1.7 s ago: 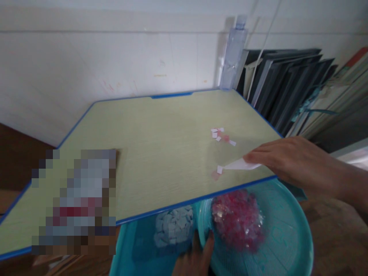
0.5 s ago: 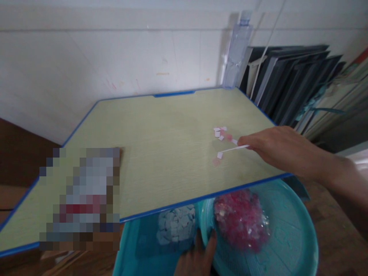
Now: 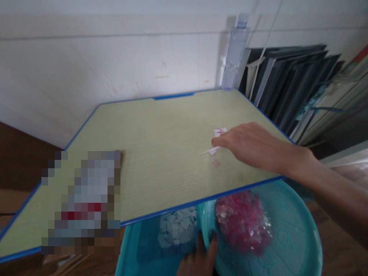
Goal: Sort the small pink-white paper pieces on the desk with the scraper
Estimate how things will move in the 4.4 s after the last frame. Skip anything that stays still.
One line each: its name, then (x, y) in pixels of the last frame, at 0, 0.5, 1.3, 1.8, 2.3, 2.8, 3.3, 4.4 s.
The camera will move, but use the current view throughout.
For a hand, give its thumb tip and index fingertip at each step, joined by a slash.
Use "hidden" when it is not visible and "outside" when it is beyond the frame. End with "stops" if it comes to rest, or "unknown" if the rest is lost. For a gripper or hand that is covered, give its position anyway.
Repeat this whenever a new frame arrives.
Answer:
white plastic scraper: (214, 149) (233, 144) (247, 149) (249, 156) (242, 151) (254, 149) (255, 150) (201, 150)
white paper square: (213, 152) (213, 152) (229, 162) (227, 164) (224, 156) (232, 158) (231, 158) (217, 154)
right hand: (224, 142)/(218, 147) (247, 138)/(227, 139) (260, 146)/(246, 151) (264, 154)/(249, 160) (260, 147)/(243, 154) (267, 146)/(254, 154) (272, 145)/(255, 152) (213, 144)/(208, 149)

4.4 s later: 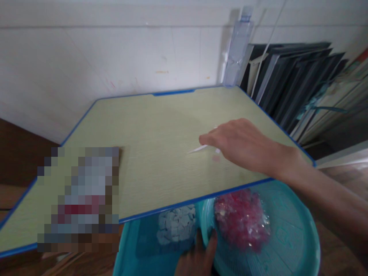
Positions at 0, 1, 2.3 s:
white plastic scraper: (201, 148) (170, 204) (220, 162)
white paper square: (218, 152) (160, 200) hidden
right hand: (214, 142)/(209, 147) (185, 193)/(186, 197) (236, 162)/(223, 165)

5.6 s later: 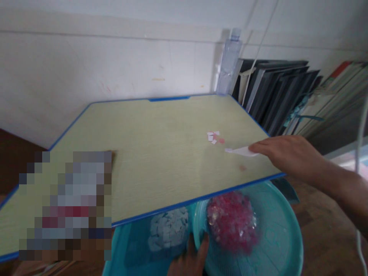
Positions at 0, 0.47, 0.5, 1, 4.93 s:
white plastic scraper: (246, 151) (207, 169) (207, 171) (173, 210) (223, 155)
white paper rectangle: (228, 150) (185, 183) (185, 183) hidden hidden
right hand: (266, 151)/(249, 151) (223, 171)/(210, 172) (223, 172)/(211, 175) (191, 213)/(183, 218) (222, 173)/(215, 174)

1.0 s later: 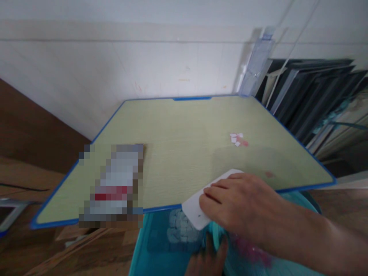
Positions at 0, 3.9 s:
white plastic scraper: (201, 204) (252, 156)
right hand: (218, 210)/(212, 213) (252, 175)/(243, 175)

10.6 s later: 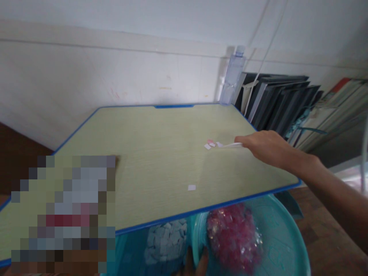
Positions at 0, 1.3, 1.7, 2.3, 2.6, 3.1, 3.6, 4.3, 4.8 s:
white plastic scraper: (230, 145) (226, 161) (228, 178) (224, 163) (224, 173) (250, 185) (221, 156) (226, 145) (220, 144)
right hand: (248, 145)/(240, 150) (239, 158)/(225, 160) (250, 177)/(230, 181) (232, 161)/(220, 160) (232, 165)/(221, 170) (254, 179)/(256, 192) (237, 163)/(226, 163) (238, 147)/(233, 149) (233, 142)/(223, 143)

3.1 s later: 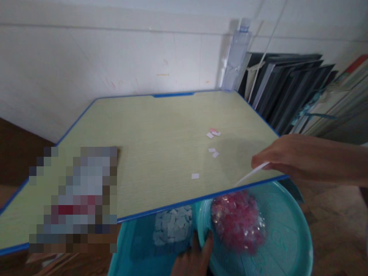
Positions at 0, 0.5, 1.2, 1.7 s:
white plastic scraper: (255, 172) (223, 144) (229, 133) (223, 131)
right hand: (259, 166)/(260, 178) (240, 151)/(229, 151) (242, 134)/(236, 137) (236, 129)/(226, 131)

